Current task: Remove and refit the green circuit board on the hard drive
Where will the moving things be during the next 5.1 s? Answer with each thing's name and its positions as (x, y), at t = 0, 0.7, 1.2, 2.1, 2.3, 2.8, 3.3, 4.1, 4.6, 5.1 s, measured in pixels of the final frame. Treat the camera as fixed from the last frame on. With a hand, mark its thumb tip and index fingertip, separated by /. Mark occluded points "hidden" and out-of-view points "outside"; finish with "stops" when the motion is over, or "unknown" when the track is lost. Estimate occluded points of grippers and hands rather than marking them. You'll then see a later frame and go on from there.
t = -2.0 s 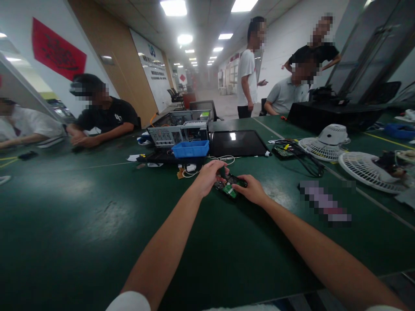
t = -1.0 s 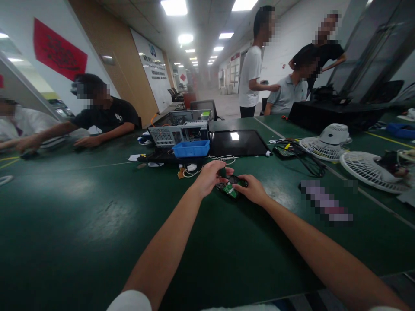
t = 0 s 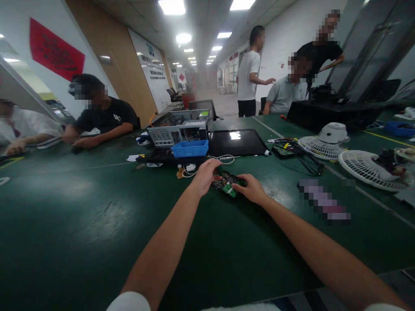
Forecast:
black hard drive: (228, 183) (228, 183) (230, 185) (232, 187) (232, 187) (228, 184) (232, 188) (236, 190) (231, 201) (225, 217)
green circuit board: (230, 188) (230, 188) (230, 188) (230, 188) (230, 188) (230, 188) (230, 188) (244, 188) (244, 195) (238, 204)
green-handled screwdriver: (217, 171) (220, 171) (220, 172) (226, 168) (233, 173) (256, 174) (262, 174) (250, 176) (246, 179) (242, 183)
left hand: (221, 162)/(222, 163) (223, 162)/(225, 164) (221, 162)/(225, 164) (221, 157)/(228, 161) (228, 161)/(233, 164) (220, 168)/(218, 171) (225, 194)/(221, 172) (238, 203)/(237, 167) (231, 191)/(227, 175) (216, 188)/(242, 213)
right hand: (234, 184)/(236, 178) (234, 184)/(236, 178) (234, 185)/(236, 178) (237, 175)/(233, 169) (234, 179)/(231, 169) (248, 175)/(253, 179) (255, 179)/(255, 180) (241, 180)/(242, 177) (239, 189)/(238, 185) (233, 195)/(225, 186)

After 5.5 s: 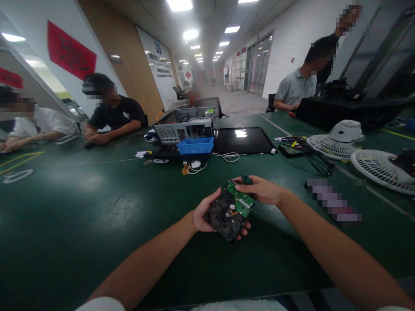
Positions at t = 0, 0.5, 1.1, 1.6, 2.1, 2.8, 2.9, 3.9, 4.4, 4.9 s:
black hard drive: (228, 213) (161, 197) (109, 197) (120, 188) (123, 180) (222, 203) (225, 202) (237, 201) stops
green circuit board: (241, 200) (165, 183) (109, 187) (132, 174) (140, 180) (140, 180) (140, 180) (140, 180) (145, 177) (143, 177)
green-handled screwdriver: (247, 181) (257, 173) (258, 173) (258, 172) (256, 173) (251, 178) (251, 178) (259, 172) stops
left hand: (223, 187)/(248, 211) (152, 183)/(174, 190) (102, 181)/(118, 189) (127, 172)/(128, 186) (124, 166)/(132, 177) (222, 178)/(226, 192) (225, 177)/(229, 193) (236, 223)/(231, 183) (145, 180)/(146, 169) (138, 179)/(141, 176)
right hand: (237, 187)/(230, 182) (246, 174)/(244, 174) (247, 175)/(243, 174) (247, 174)/(244, 173) (245, 175)/(243, 175) (241, 183)/(236, 179) (240, 184)/(236, 179) (251, 175)/(251, 173) stops

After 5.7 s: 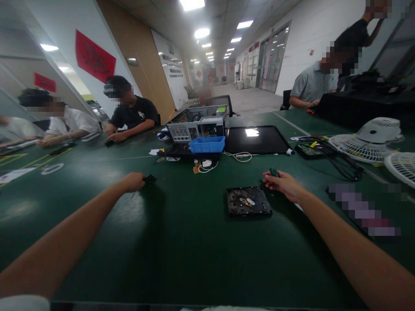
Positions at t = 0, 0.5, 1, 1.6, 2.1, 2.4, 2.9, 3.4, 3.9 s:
green circuit board: (150, 180) (161, 179) (177, 180) (181, 175) (189, 179) (194, 182) (210, 178) (214, 170) (258, 185)
left hand: (144, 183)/(144, 183) (161, 181)/(158, 185) (176, 182)/(174, 186) (180, 177)/(180, 180) unknown

